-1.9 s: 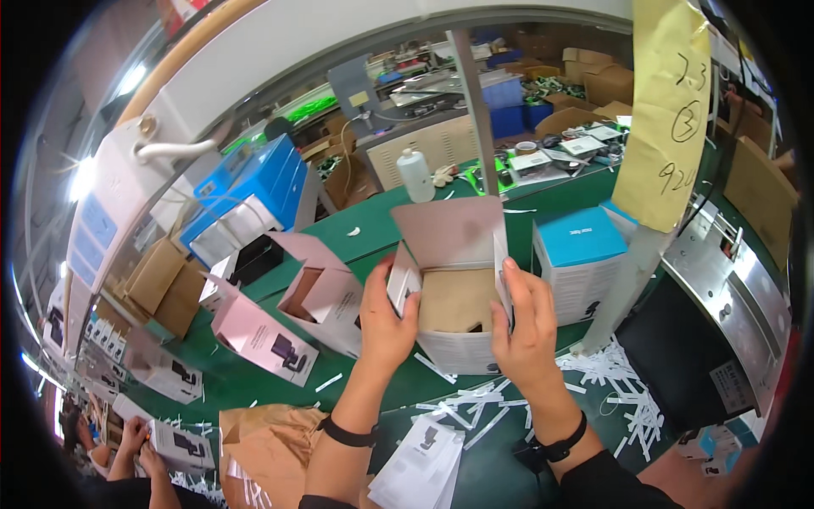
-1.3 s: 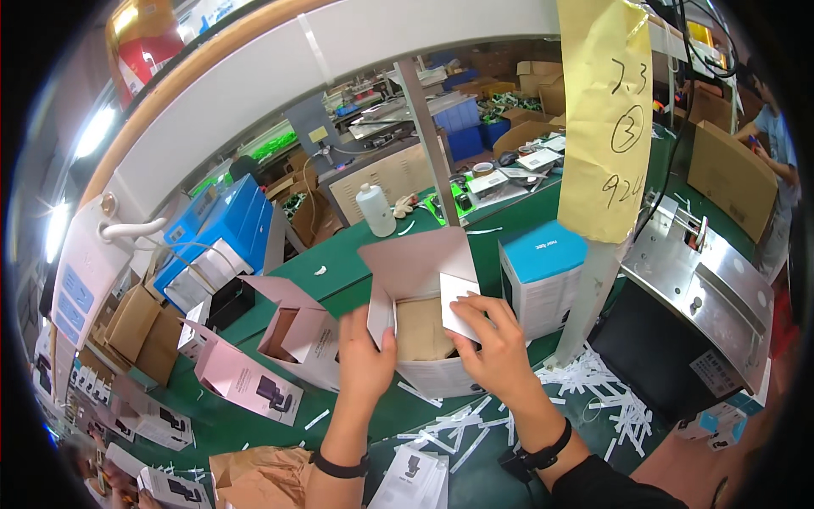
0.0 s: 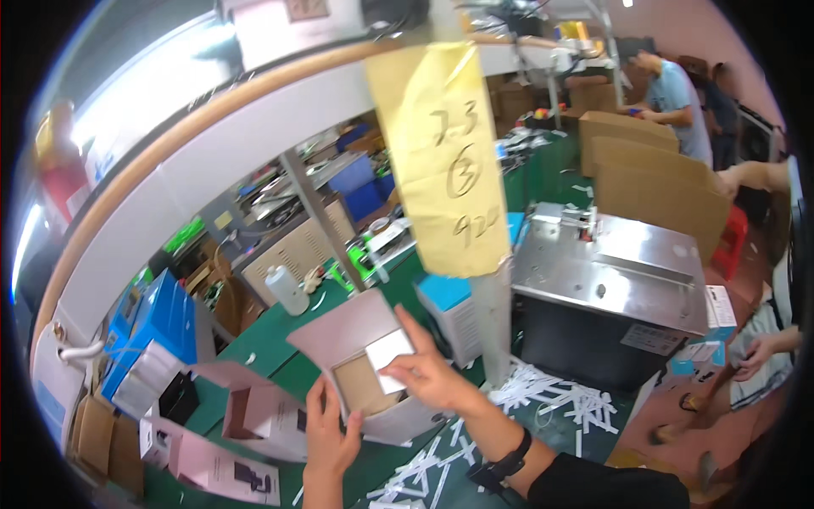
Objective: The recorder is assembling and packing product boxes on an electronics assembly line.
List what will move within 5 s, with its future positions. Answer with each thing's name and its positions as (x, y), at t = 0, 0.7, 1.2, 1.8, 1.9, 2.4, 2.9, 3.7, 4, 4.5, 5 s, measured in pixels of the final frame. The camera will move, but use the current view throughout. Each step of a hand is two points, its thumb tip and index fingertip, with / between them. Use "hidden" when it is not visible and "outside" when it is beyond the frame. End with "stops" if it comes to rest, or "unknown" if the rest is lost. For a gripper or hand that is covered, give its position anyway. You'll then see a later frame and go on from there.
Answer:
white product box with blue lid: (382, 386) (393, 380) (388, 356) (410, 375) (407, 369) (425, 357) (438, 336) stops
white product box with blue lid: (265, 417) (265, 417) (265, 417) (265, 417) (265, 417) (265, 417) (265, 417) (312, 419) (324, 417) (351, 410) (344, 412)
white instruction leaflet: outside outside outside outside outside outside outside (246, 392) (266, 399) (296, 390) hidden
left hand: (357, 412)/(335, 379) (369, 401)/(346, 372) (353, 387)/(352, 373) (376, 394)/(372, 376) (382, 386)/(379, 370) (426, 473)/(369, 447) outside (258, 407)/(246, 395) (275, 404)/(258, 386) (311, 398)/(296, 382) (304, 403)/(259, 382)
right hand: (390, 372)/(382, 368) (395, 394)/(391, 363) (388, 373)/(395, 358) (416, 380)/(419, 366) (421, 368)/(425, 359) (461, 318)/(455, 318) (321, 396)/(304, 380) (333, 417)/(329, 406) (353, 417)/(350, 401) (381, 404)/(374, 379) (368, 378)/(369, 340)

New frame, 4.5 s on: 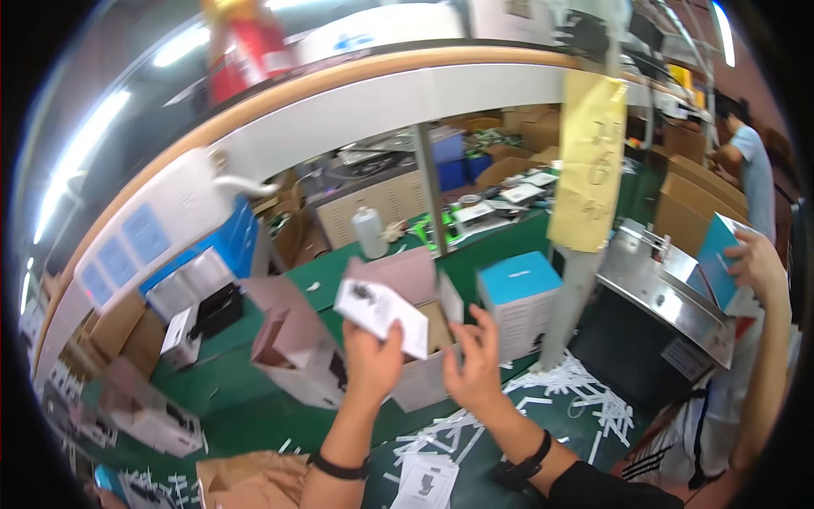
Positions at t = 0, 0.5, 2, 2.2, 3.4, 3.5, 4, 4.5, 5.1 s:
white product box with blue lid: (420, 350) (415, 350) (481, 339) (479, 332) (459, 324) (462, 327) (526, 288) stops
white product box with blue lid: (299, 356) (299, 356) (299, 356) (299, 356) (299, 356) (299, 356) (299, 356) (352, 359) (405, 380)
white instruction leaflet: (426, 484) (426, 484) (426, 484) (426, 484) (426, 484) (426, 484) (427, 494) (347, 476) (345, 307)
left hand: (392, 328)/(381, 309) (383, 331)/(353, 298) (416, 351)/(405, 326) (415, 351)/(413, 331) (466, 338)/(461, 336) (467, 331)/(466, 328) outside/(393, 490) (341, 501)/(328, 494) (340, 328)/(326, 328)
right hand: (452, 350)/(455, 325) (452, 322)/(466, 287) (444, 342)/(450, 318) (448, 338)/(449, 320) (488, 329)/(490, 321) (496, 320)/(497, 314) (467, 326)/(466, 314) (382, 348)/(384, 335) (407, 374)/(410, 347)

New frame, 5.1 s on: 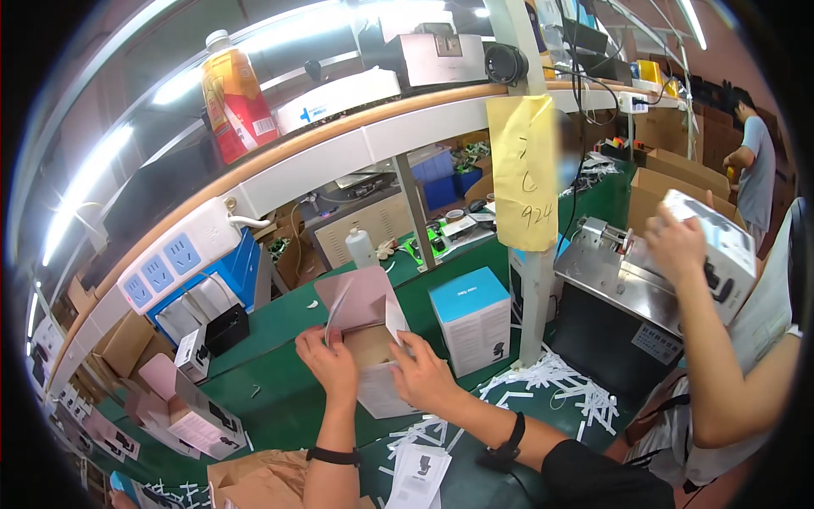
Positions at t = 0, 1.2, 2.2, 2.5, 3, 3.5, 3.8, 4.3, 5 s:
white product box with blue lid: (379, 363) (392, 352) (414, 348) (414, 352) (421, 345) (427, 343) (427, 337) (446, 328) (477, 327)
left hand: (334, 331)/(323, 332) (335, 329)/(317, 296) (391, 348)/(387, 327) (398, 347)/(375, 321) (407, 350)/(388, 322) (418, 363)/(409, 340) (427, 364)/(411, 344) (432, 339)/(428, 323) (436, 489)/(391, 477)
right hand: (394, 369)/(394, 345) (417, 346)/(418, 313) (423, 333)/(421, 306) (429, 340)/(429, 307) (434, 343)/(435, 320) (442, 354)/(444, 333) (443, 365)/(448, 341) (467, 317)/(467, 314) (451, 414)/(453, 382)

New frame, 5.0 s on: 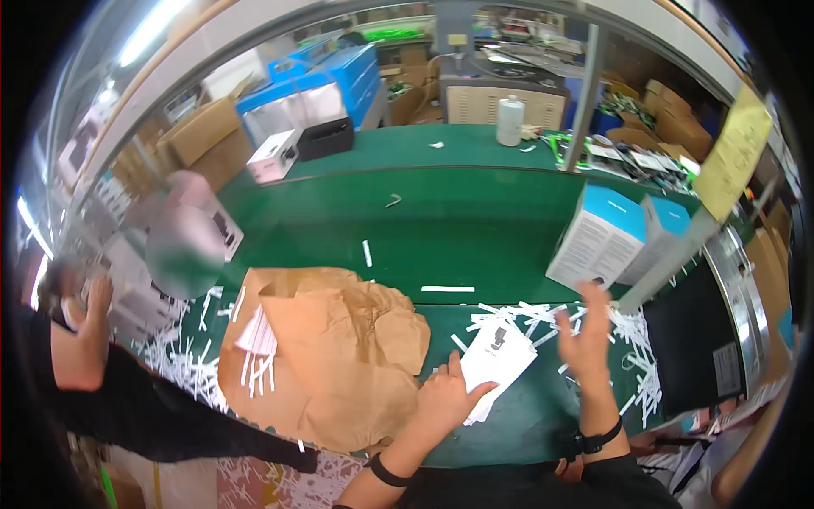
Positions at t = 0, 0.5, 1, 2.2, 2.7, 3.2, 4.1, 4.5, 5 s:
white product box with cardboard insert: hidden outside outside (591, 498) (649, 484) (607, 380) (566, 377) (566, 377) (559, 384)
white instruction leaflet: (496, 359) (487, 363) (487, 370) (487, 370) (487, 370) (478, 360) (572, 438) (397, 333) hidden
left hand: (495, 388)/(453, 355) (466, 376)/(445, 339) (529, 457)/(561, 424) (571, 489)/(594, 449) outside/(585, 449) (460, 373)/(446, 359) (573, 419)/(566, 390) (417, 364)/(375, 330) (558, 432)/(551, 396)
right hand: (558, 316)/(579, 284) (483, 391)/(508, 361) outside (620, 507)/(624, 500) (728, 378)/(731, 360) (643, 286)/(644, 265) (643, 448)/(649, 436) (700, 391)/(706, 365) (623, 426)/(605, 394)

